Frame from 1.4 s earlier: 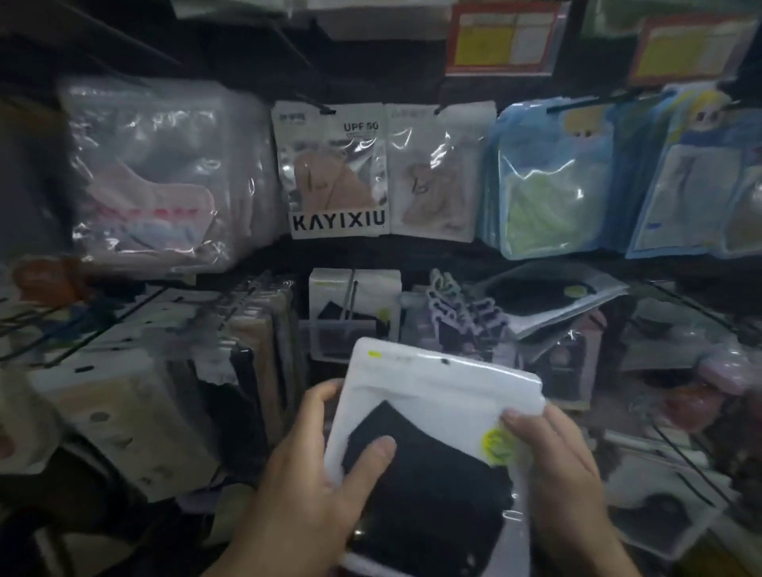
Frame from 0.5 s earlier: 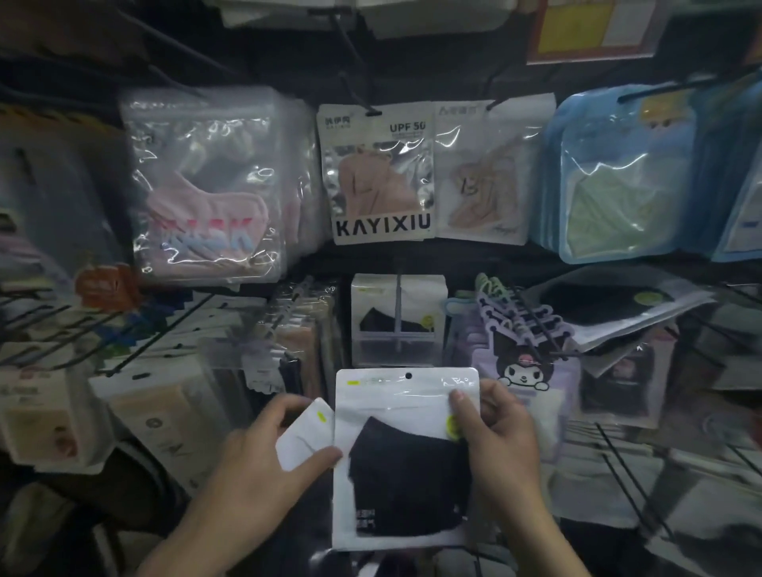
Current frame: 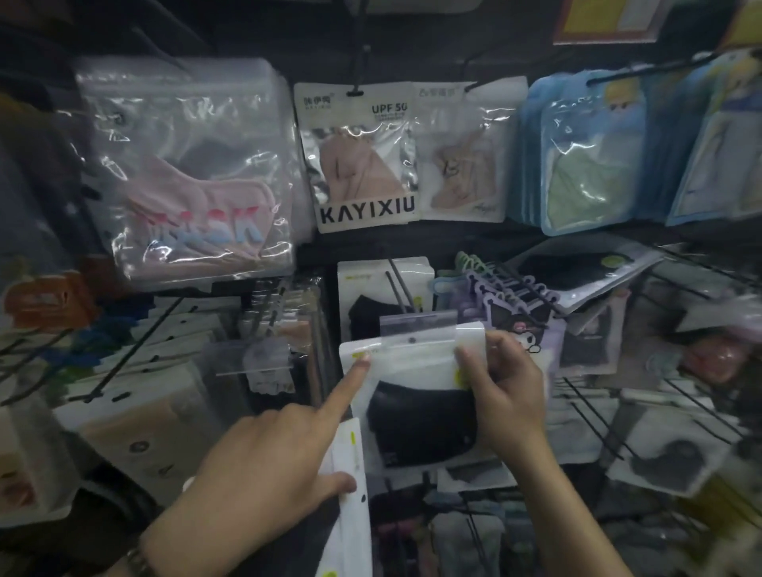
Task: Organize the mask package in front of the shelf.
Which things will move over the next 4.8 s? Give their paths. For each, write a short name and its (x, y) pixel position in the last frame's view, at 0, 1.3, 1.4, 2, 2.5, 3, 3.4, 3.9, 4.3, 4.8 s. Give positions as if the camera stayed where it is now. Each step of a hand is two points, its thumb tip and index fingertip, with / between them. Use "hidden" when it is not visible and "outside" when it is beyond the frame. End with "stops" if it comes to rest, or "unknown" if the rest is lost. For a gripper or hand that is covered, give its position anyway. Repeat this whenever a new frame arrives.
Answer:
black mask in white package: (417, 402) (396, 309) (396, 309) (396, 309) (396, 309) hidden hidden hidden hidden hidden
black mask in white package: (326, 512) (382, 450) (389, 449) (414, 394) (406, 390) (379, 318) (384, 309) stops
left hand: (376, 477)/(372, 347) (340, 411)/(344, 394) (346, 404)/(343, 392) (384, 398)/(369, 344) (395, 407)/(370, 327) (403, 399)/(364, 336) (415, 433)/(406, 407) (622, 407)/(613, 395) (642, 290)/(619, 255) (606, 300)/(585, 267)
right hand: (462, 349)/(460, 349) (442, 368)/(443, 336) (441, 403)/(462, 354) (460, 383)/(471, 345) (449, 371)/(455, 330) (408, 337)/(413, 301) (415, 359)/(409, 343) (623, 351)/(619, 333) (603, 347)/(610, 313) (595, 337)/(596, 293)

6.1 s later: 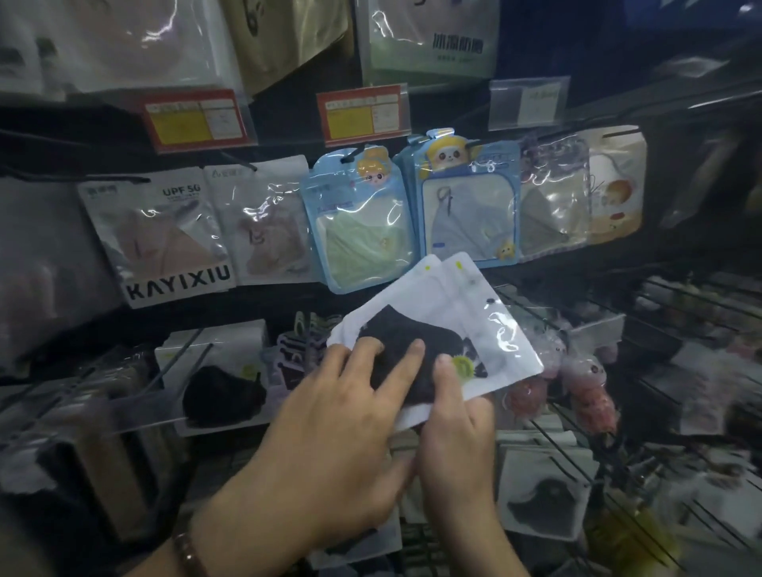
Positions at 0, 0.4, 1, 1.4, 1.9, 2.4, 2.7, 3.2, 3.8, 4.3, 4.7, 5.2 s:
black mask in white package: (435, 341) (319, 424) outside outside (87, 522) (87, 505) (84, 499) (131, 411) outside stops
black mask in white package: hidden hidden hidden hidden hidden hidden hidden hidden (42, 505) (20, 560) outside outside
left hand: (419, 443)/(422, 340) (252, 407)/(256, 325) (36, 565)/(104, 541) outside/(48, 556) outside outside outside (0, 558)/(27, 535) (88, 514)/(93, 501) (29, 548)/(14, 556) outside outside

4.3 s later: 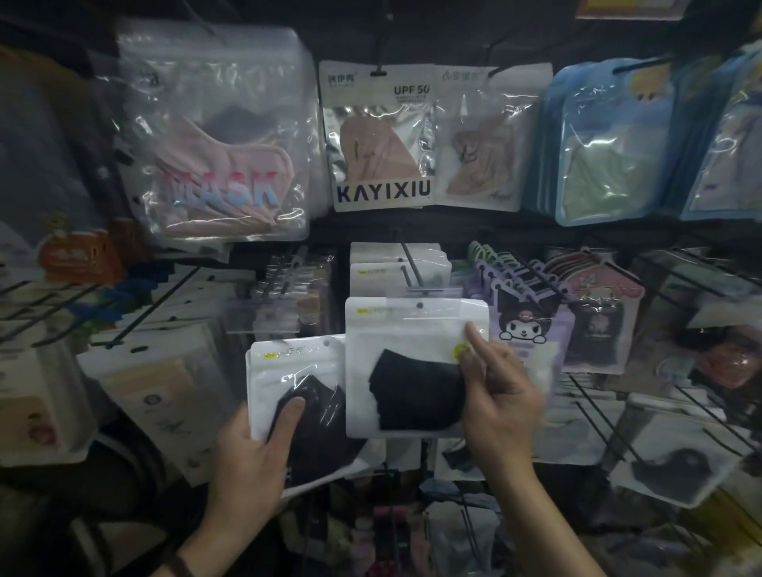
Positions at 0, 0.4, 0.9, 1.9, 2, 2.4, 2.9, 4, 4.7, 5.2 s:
black mask in white package: (414, 369) (412, 369) (404, 352) (398, 291) (398, 291) (398, 291) (398, 291) hidden hidden hidden
black mask in white package: (306, 412) (289, 426) (272, 426) (372, 420) (392, 412) (412, 373) (411, 367) (403, 280) (403, 280) hidden
black mask in white package: hidden hidden hidden (293, 391) (301, 404) (298, 425) (265, 440) (394, 383) (410, 367) (395, 302)
left hand: (300, 404)/(298, 408) (287, 417)/(278, 425) (257, 440)/(242, 439) (341, 405)/(334, 397) (323, 402)/(325, 399) (290, 420)/(283, 417) (255, 425)/(232, 448) (364, 387)/(364, 361) (376, 368)/(363, 314) (396, 345)/(369, 286)
right hand: (462, 356)/(470, 326) (461, 352)/(465, 323) (446, 341)/(443, 319) (418, 394)/(445, 346) (439, 382)/(472, 334) (462, 361)/(472, 331) (458, 347)/(463, 316) (436, 384)/(468, 331) (455, 368)/(471, 321) (405, 332)/(438, 277)

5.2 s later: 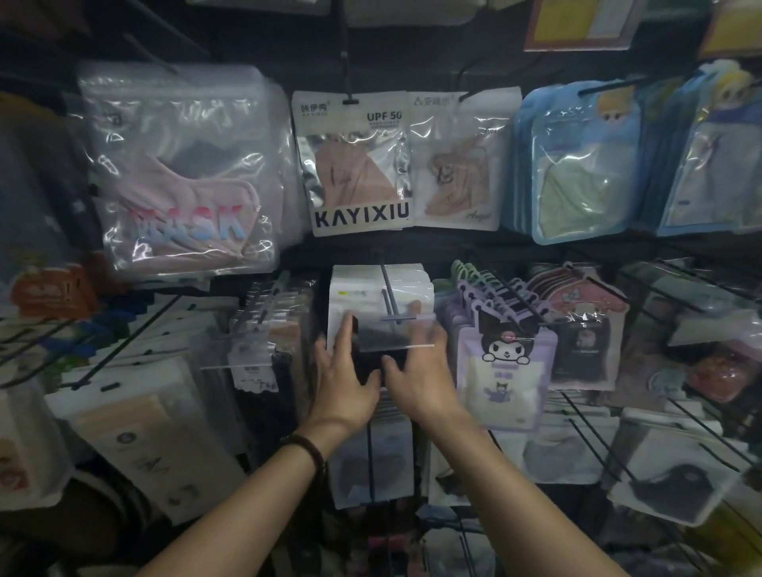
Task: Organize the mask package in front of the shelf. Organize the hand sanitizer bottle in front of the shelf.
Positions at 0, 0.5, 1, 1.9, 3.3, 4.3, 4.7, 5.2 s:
left hand: (379, 369)/(350, 310) (382, 364)/(349, 311) (422, 406)/(419, 393) outside outside outside outside outside
right hand: (387, 356)/(419, 299) (395, 352)/(416, 302) (444, 394)/(431, 358) outside outside outside outside outside

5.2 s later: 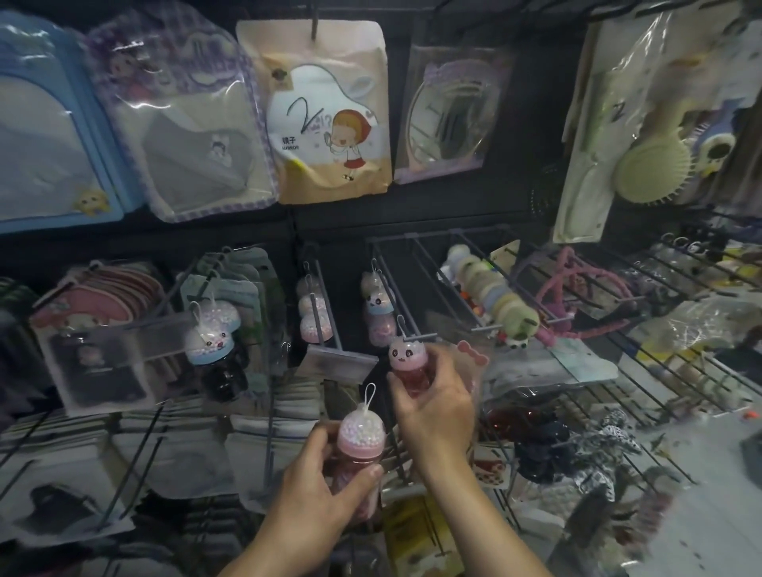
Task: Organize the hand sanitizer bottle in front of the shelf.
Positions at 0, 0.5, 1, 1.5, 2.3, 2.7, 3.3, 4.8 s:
pink bottle with cat-face cap: (411, 366) (389, 323) stops
pink bottle with domed cap: (360, 457) (348, 457) (364, 462) (412, 419) (408, 405) (397, 366) (394, 351) (394, 355)
left hand: (374, 475)/(355, 436) (367, 474)/(344, 435) (386, 475)/(361, 439) (395, 465)/(380, 410) (401, 449)/(392, 395) (395, 442)/(383, 386) (375, 454)/(369, 407) (205, 365)/(210, 339)
right hand: (391, 374)/(424, 350) (377, 332)/(402, 321) (393, 447)/(407, 409) (408, 416)/(435, 372) (408, 389)/(422, 355) (391, 356)/(404, 341) (382, 361)/(410, 343) (198, 375)/(220, 354)

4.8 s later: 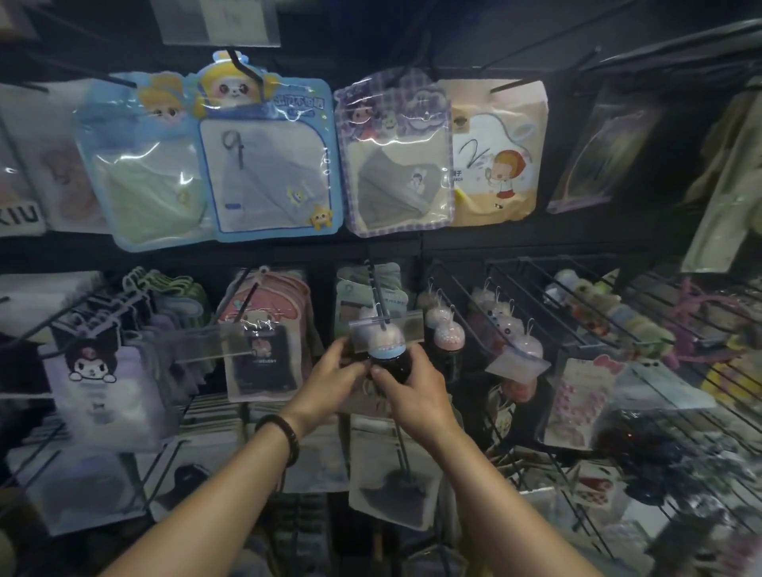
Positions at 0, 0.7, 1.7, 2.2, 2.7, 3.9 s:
dark bottle with blue-rimmed cap: (389, 355) (419, 412) (515, 425) (511, 403) (500, 403) (480, 350)
dark bottle with blue-rimmed cap: hidden (380, 384) (453, 439) (452, 432) (447, 430) (489, 424)
left hand: (367, 363)/(370, 341) (382, 408)/(375, 383) (457, 459)/(442, 433) (455, 449)/(444, 428) (451, 449)/(440, 427) (487, 442)/(480, 408)
right hand: (375, 370)/(387, 353) (401, 434)/(411, 397) (491, 436)/(498, 406) (495, 412)/(499, 384) (484, 408)/(484, 390) (484, 441)/(494, 403)

